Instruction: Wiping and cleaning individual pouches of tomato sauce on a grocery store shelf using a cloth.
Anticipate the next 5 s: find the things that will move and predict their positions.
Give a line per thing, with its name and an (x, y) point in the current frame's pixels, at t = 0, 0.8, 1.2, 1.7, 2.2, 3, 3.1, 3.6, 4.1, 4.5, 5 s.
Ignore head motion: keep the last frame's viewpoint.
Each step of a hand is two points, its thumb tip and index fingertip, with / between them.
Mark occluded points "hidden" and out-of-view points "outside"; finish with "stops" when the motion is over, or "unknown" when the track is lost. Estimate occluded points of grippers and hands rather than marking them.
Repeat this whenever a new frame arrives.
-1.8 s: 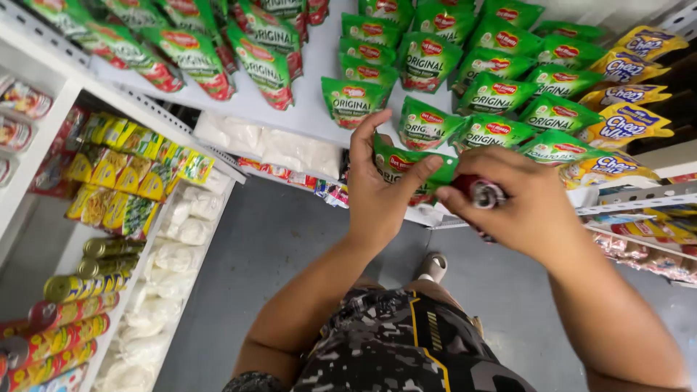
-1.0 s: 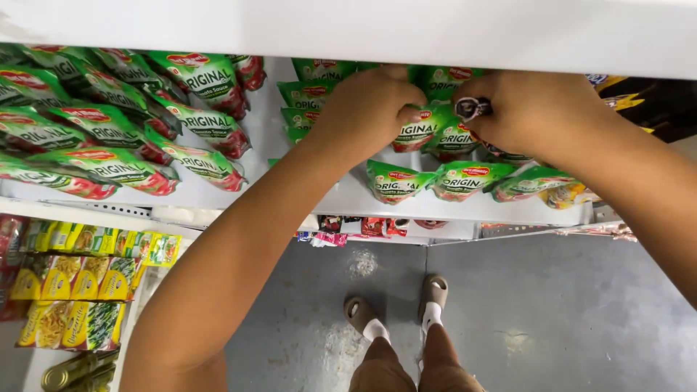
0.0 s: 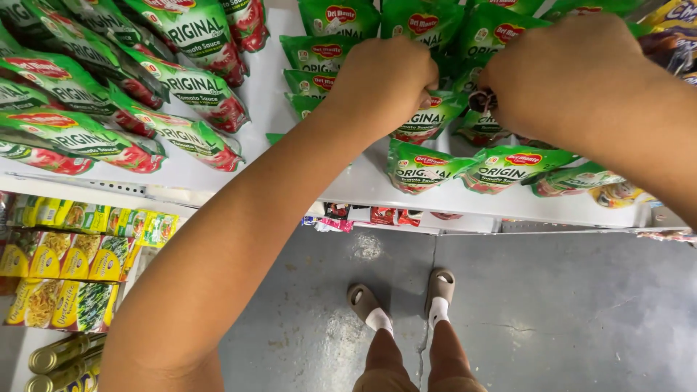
dark red cloth: (479, 98) (478, 75) (469, 72) (489, 67) (463, 92) (426, 102) (440, 102) (480, 222) (483, 218) (543, 256) (634, 305)
green tomato sauce pouch: (426, 117) (418, 113) (419, 105) (420, 107) (409, 88) stops
green tomato sauce pouch: (339, 165) (339, 165) (339, 165) (339, 165) (334, 162) (327, 158) (325, 165) (385, 298) (389, 254) (461, 273) (556, 324)
left hand: (421, 94)/(427, 81) (408, 95)/(416, 81) (410, 85)/(420, 68) (413, 74)/(414, 59) (376, 109)/(374, 99) (304, 145)/(299, 135) (306, 153)/(299, 144) (347, 298)/(350, 243) (337, 278)/(366, 218) (411, 280)/(443, 236) (485, 311)/(533, 271)
right hand: (517, 95)/(527, 101) (593, 75)/(585, 80) (550, 70)/(543, 74) (505, 72)/(503, 86) (488, 99)/(463, 77) (356, 113)/(362, 116) (356, 121)/(362, 122) (455, 245)/(417, 226) (445, 227)/(427, 201) (524, 257)/(535, 229) (591, 312)/(632, 294)

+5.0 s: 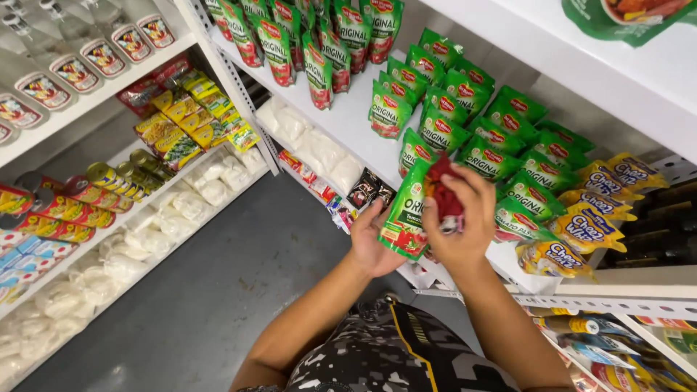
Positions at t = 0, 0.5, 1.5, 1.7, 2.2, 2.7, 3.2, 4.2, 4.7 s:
dark red cloth: (444, 194) (440, 232) (436, 257) (436, 271) (448, 245) (448, 241) (430, 204) (332, 174) (328, 179)
green tomato sauce pouch: (411, 212) (412, 230) (421, 217) (428, 221) (423, 229) (431, 218) (399, 210) (330, 171) (335, 165)
left hand: (380, 190)/(418, 188) (376, 215)/(416, 215) (373, 210)/(405, 185) (376, 214)/(406, 185) (377, 213)/(424, 199) (379, 201)/(438, 206) (355, 183)/(408, 195) (295, 145)/(337, 159) (297, 146)/(341, 157)
right hand: (426, 197)/(442, 177) (430, 234)/(426, 221) (421, 259)/(422, 245) (425, 275)/(421, 268) (438, 246)/(434, 236) (437, 240)/(443, 227) (419, 204)/(420, 190) (326, 176)/(327, 160) (321, 180)/(320, 161)

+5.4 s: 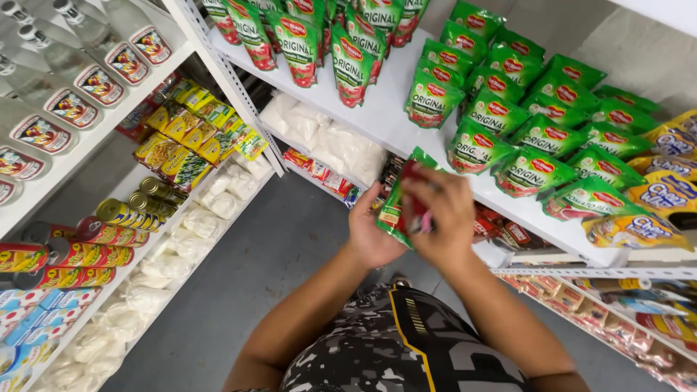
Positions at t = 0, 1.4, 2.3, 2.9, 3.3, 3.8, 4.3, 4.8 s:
dark red cloth: (415, 200) (429, 182) (418, 234) (414, 240) (452, 214) (438, 217) (462, 192) (422, 223)
green tomato sauce pouch: (399, 200) (403, 207) (393, 174) (390, 152) (415, 191) (405, 189) (426, 182) (423, 170)
left hand: (373, 180)/(405, 189) (381, 186)/(417, 172) (357, 194)/(393, 162) (346, 176)/(384, 147) (393, 207)/(419, 160) (389, 204)/(405, 151) (407, 186)/(439, 139) (395, 172)/(422, 138)
right hand: (403, 196)/(402, 179) (418, 178)/(417, 164) (407, 237)/(406, 231) (399, 246)/(400, 243) (436, 216)/(450, 204) (419, 219)/(431, 209) (444, 192)/(456, 175) (408, 230)/(413, 217)

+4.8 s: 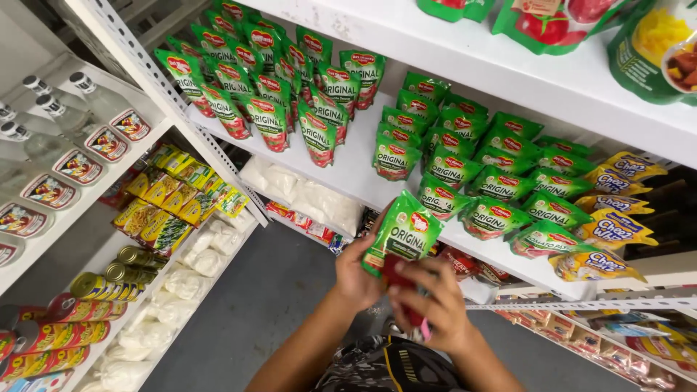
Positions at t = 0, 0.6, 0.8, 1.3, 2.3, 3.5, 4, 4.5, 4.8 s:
dark red cloth: (405, 290) (402, 268) (385, 276) (380, 281) (398, 274) (440, 281) (431, 282) (459, 306) (424, 308)
green tomato sauce pouch: (402, 235) (362, 272) (364, 258) (375, 253) (372, 271) (406, 261) (405, 259) (414, 267) (413, 264)
left hand: (376, 240)/(399, 205) (355, 268)/(385, 237) (354, 259)/(375, 222) (353, 257)/(376, 248) (375, 272)/(391, 237) (386, 258)/(408, 252) (386, 259)/(410, 249) (387, 268)/(412, 256) (391, 267)/(409, 258)
right hand: (393, 296)/(394, 286) (390, 275)/(392, 254) (377, 288)/(372, 268) (373, 296)/(366, 277) (387, 290)/(386, 260) (425, 282)/(430, 263) (412, 282)/(419, 263) (443, 307)/(448, 291) (412, 310)/(410, 297)

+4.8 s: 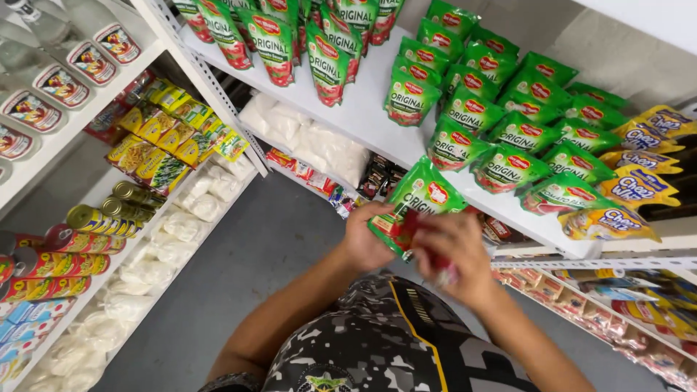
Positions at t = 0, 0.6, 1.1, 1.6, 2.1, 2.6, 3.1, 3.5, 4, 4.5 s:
dark red cloth: (427, 244) (412, 209) (381, 231) (415, 216) (443, 200) (402, 221) (398, 237) (391, 221) (394, 217) (387, 214)
green tomato sauce pouch: (417, 205) (386, 203) (379, 194) (384, 206) (402, 220) (383, 200) (395, 192) (389, 174) (380, 176) (385, 166)
left hand: (394, 206)/(413, 198) (375, 197)/(392, 191) (350, 194)/(374, 193) (365, 202)/(395, 193) (382, 216)/(411, 213) (361, 197)/(390, 196) (369, 185)/(395, 185) (365, 176)/(387, 179) (392, 226)/(382, 183) (359, 158)/(382, 162)
right hand: (414, 247)/(413, 233) (395, 210)/(399, 192) (373, 240)/(367, 222) (402, 223)/(409, 202) (428, 203)/(441, 180) (386, 234)/(391, 205) (381, 246)/(386, 227) (376, 235)/(381, 202) (374, 221)/(379, 196) (369, 216)/(369, 193)

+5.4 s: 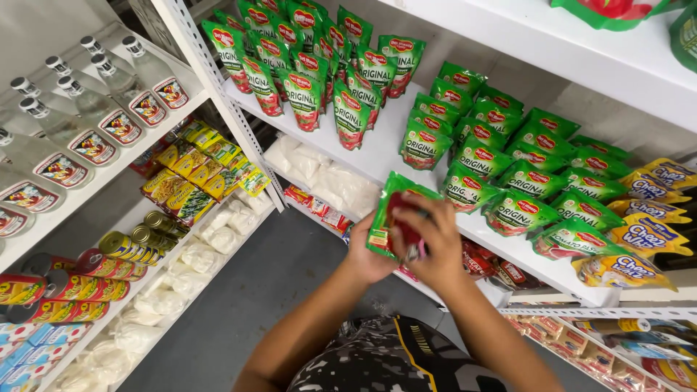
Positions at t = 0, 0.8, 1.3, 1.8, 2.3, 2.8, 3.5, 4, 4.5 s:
dark red cloth: (407, 224) (437, 218) (406, 269) (445, 243) (399, 274) (408, 261) (421, 260) (421, 268) (438, 253)
green tomato sauce pouch: (394, 213) (403, 222) (410, 223) (380, 233) (388, 238) (386, 235) (385, 211) (374, 212) (381, 211)
left hand: (383, 205)/(401, 207) (397, 209)/(405, 177) (376, 203)/(377, 175) (355, 212)/(386, 203) (361, 194)/(403, 207) (355, 200)/(395, 201) (371, 214)/(386, 179) (371, 228)/(383, 188) (378, 232)/(382, 178)
right hand: (394, 226)/(393, 210) (431, 212)/(440, 197) (428, 225)/(419, 216) (427, 227)/(444, 204) (391, 285)/(382, 255) (405, 277)/(394, 244) (413, 266)/(407, 249) (407, 259)/(401, 246) (419, 250)/(444, 242)

